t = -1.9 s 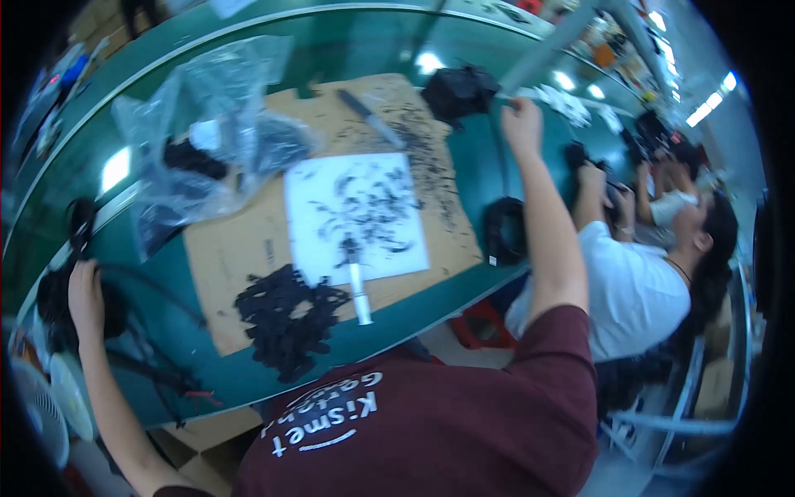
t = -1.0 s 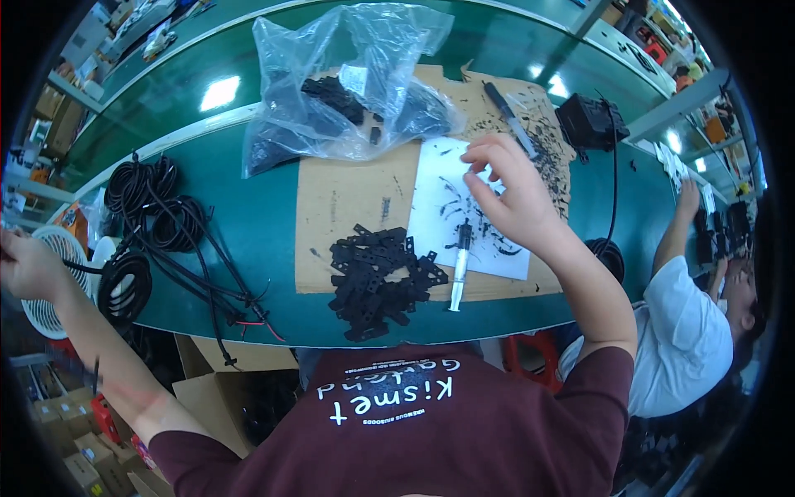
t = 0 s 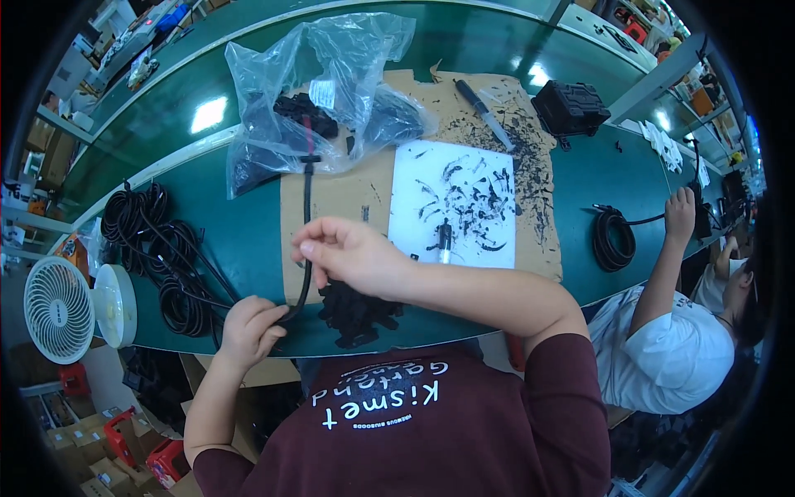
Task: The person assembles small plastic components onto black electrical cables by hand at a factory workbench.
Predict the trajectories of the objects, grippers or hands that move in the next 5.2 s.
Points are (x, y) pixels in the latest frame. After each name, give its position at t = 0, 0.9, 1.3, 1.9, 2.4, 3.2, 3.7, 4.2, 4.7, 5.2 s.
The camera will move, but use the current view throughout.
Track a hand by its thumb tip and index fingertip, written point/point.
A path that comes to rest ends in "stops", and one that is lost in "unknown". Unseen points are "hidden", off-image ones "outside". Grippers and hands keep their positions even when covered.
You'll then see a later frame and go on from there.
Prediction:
flat black strip with holes: hidden hidden hidden (393, 258) (396, 270) (400, 266) (395, 268) (393, 272) (374, 298) (363, 318)
left hand: (275, 320)/(279, 301) (381, 343)/(395, 334) (356, 308)/(366, 311) (367, 297)/(384, 298) (381, 298)/(398, 301) (388, 295)/(402, 297) (385, 290)/(397, 297) (388, 296)/(402, 302) (363, 317)/(371, 289) (371, 338)/(356, 290)
right hand: (303, 246)/(293, 246) (406, 341)/(404, 337) (408, 244)/(401, 232) (412, 266)/(400, 252) (414, 271)/(405, 261) (412, 273)/(405, 254) (412, 279)/(406, 266) (407, 282)/(404, 270) (405, 296)/(400, 288) (394, 323)/(388, 319)

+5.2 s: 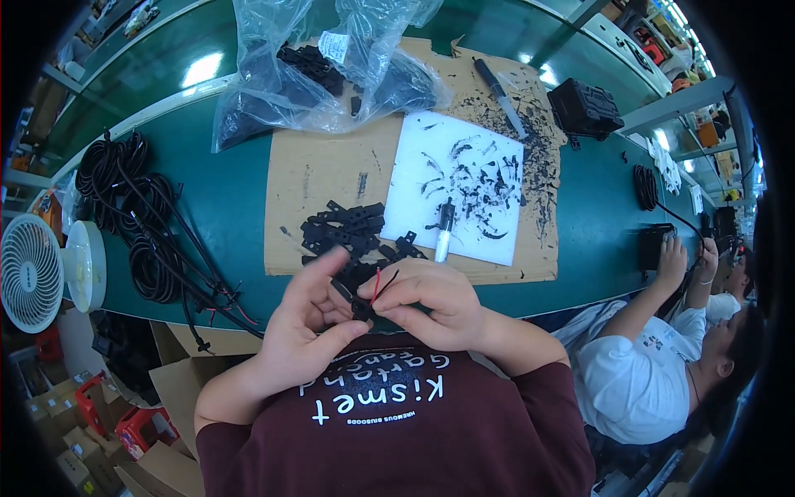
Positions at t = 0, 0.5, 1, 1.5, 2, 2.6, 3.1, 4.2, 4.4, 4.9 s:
syringe of black glue: (443, 240) (443, 240) (443, 240) (443, 240) (439, 270) (487, 262) (440, 331) (446, 328) (452, 327) (458, 328)
flat black strip with holes: (354, 299) (363, 315) (368, 303) (388, 285) hidden hidden (356, 269) (352, 277) (351, 263) (367, 275)
left hand: (360, 323)/(348, 268) (362, 329)/(358, 301) (373, 330)/(370, 278) (381, 311)/(395, 306) (400, 243)/(411, 250) (369, 231)/(378, 218) (368, 278)/(369, 251) (363, 289)/(351, 264) (361, 287)/(353, 273) (355, 282)/(355, 265)
right hand: (387, 308)/(383, 304) (389, 319)/(381, 313) (402, 317)/(395, 310) (425, 298)/(415, 292) (440, 297)/(436, 248) (503, 343)/(497, 272) (492, 417)/(456, 378) (506, 412)/(462, 369) (521, 409)/(473, 365) (541, 399)/(481, 359)

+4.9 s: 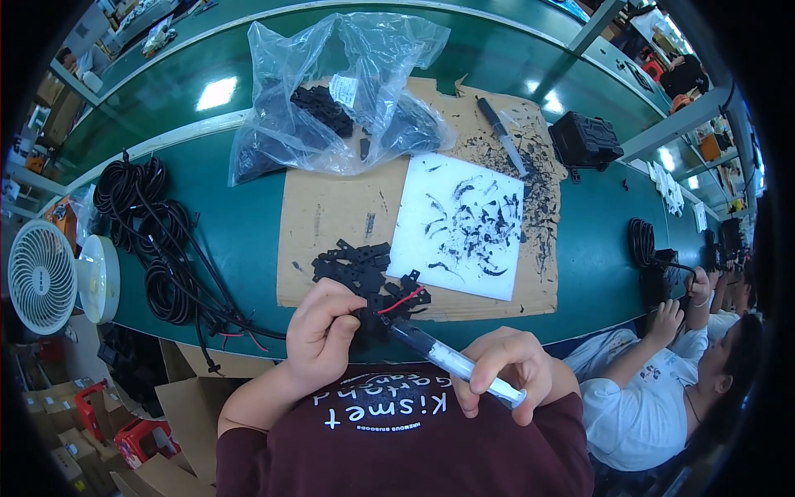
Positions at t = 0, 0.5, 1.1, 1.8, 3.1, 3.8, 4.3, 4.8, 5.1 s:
coiled black cable: (171, 293) (173, 293) (173, 288) (174, 290) hidden (574, 284) (577, 290) (586, 284) (586, 284)
syringe of black glue: (451, 360) (454, 366) (440, 272) hidden (427, 272) stops
flat black strip with holes: (370, 311) (373, 325) (386, 285) (430, 216) hidden hidden (579, 103) stops
left hand: (359, 317)/(360, 302) (356, 321)/(366, 314) (363, 300)/(364, 287) (168, 277)/(176, 264) (321, 313)/(324, 308) (229, 284)/(223, 274) (141, 245)/(122, 228) (117, 206)/(122, 172) (113, 199)/(111, 171)
right hand: (528, 425)/(471, 388) (530, 429)/(474, 393) (438, 314)/(445, 271) (379, 274)/(369, 268) (592, 117)/(592, 117) (599, 137)/(605, 129) (576, 132)/(579, 122) (224, 312)/(211, 292) (220, 308)/(215, 304)

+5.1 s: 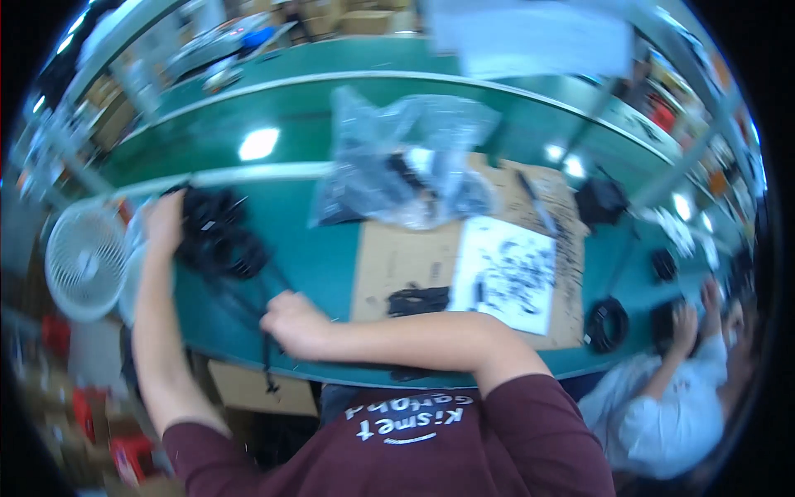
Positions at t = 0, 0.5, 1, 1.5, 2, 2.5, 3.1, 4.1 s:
coiled black cable: (184, 211) (325, 331) (414, 328) (299, 302) (283, 297) (267, 301) (276, 298) (287, 296)
flat black strip with holes: hidden hidden hidden hidden hidden (425, 294) (431, 326) (444, 324)
right hand: (284, 334)/(278, 330) (398, 356)/(410, 345) (437, 346)/(434, 323) (455, 376)/(467, 375) (453, 312)/(460, 315) (437, 305)/(433, 295) (452, 338)/(434, 328) (455, 332)/(437, 318)

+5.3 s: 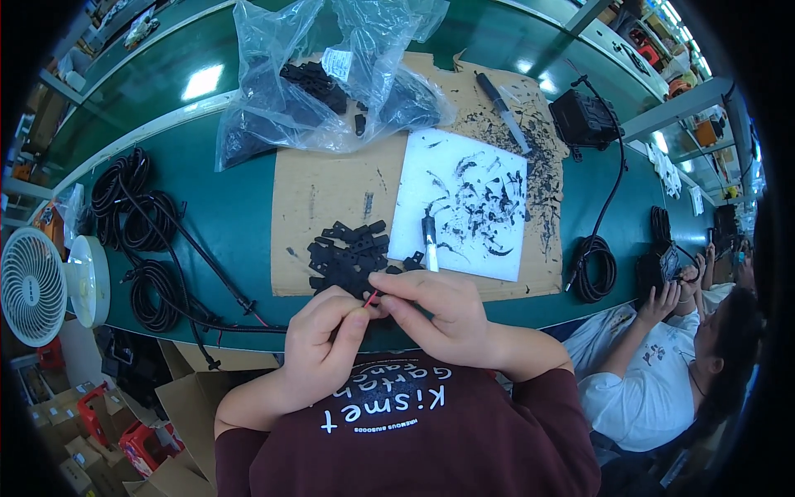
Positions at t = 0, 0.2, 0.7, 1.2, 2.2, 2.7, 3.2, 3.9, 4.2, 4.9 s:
syringe of black glue: (431, 248) (431, 248) (431, 248) (431, 248) (431, 248) (431, 248) (431, 248) (431, 248) (432, 262) (463, 288)
flat black strip with holes: (375, 293) (345, 287) (340, 298) (338, 301) (314, 327) (321, 321) (326, 330) (342, 315) (329, 306) (314, 306)
left hand: (360, 314)/(363, 316) (362, 329)/(351, 296) (348, 323)/(325, 276) (345, 320)/(321, 292) (325, 336)/(328, 318) (335, 337)/(329, 300) (348, 344)/(332, 315) (353, 324)/(349, 306) (345, 317)/(339, 294) (331, 307)/(330, 306)
right hand: (392, 301)/(375, 278) (383, 306)/(365, 287) (374, 311)/(365, 302) (371, 305)/(365, 298) (363, 325)/(345, 319) (362, 332)/(353, 322) (363, 333)/(360, 323) (409, 293)/(399, 271) (437, 322)/(429, 277) (496, 385)/(471, 309)

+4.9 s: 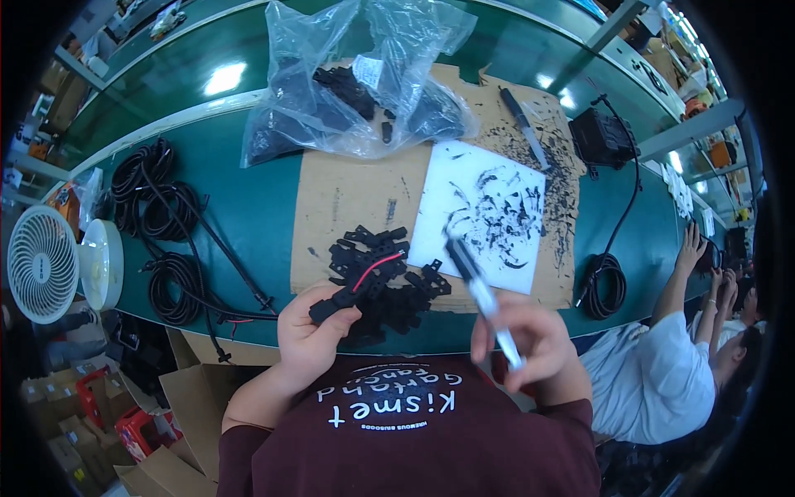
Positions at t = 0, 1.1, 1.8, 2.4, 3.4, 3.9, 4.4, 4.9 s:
syringe of black glue: (482, 296) (426, 362) (435, 367) hidden (466, 362) (463, 369) (461, 369) (469, 366)
flat black strip with holes: (333, 306) (345, 328) (339, 326) (336, 316) (357, 339) (365, 350) (363, 355) (350, 346)
left hand: (350, 308)/(349, 307) (365, 326)/(354, 299) (358, 332)/(347, 320) (344, 340)/(337, 331) (357, 363)/(348, 351) (364, 378)/(352, 355) (362, 381)/(349, 360) (361, 366)/(353, 349)
right hand: (505, 391)/(487, 316) (503, 430)/(452, 396) (518, 431)/(462, 396) unknown

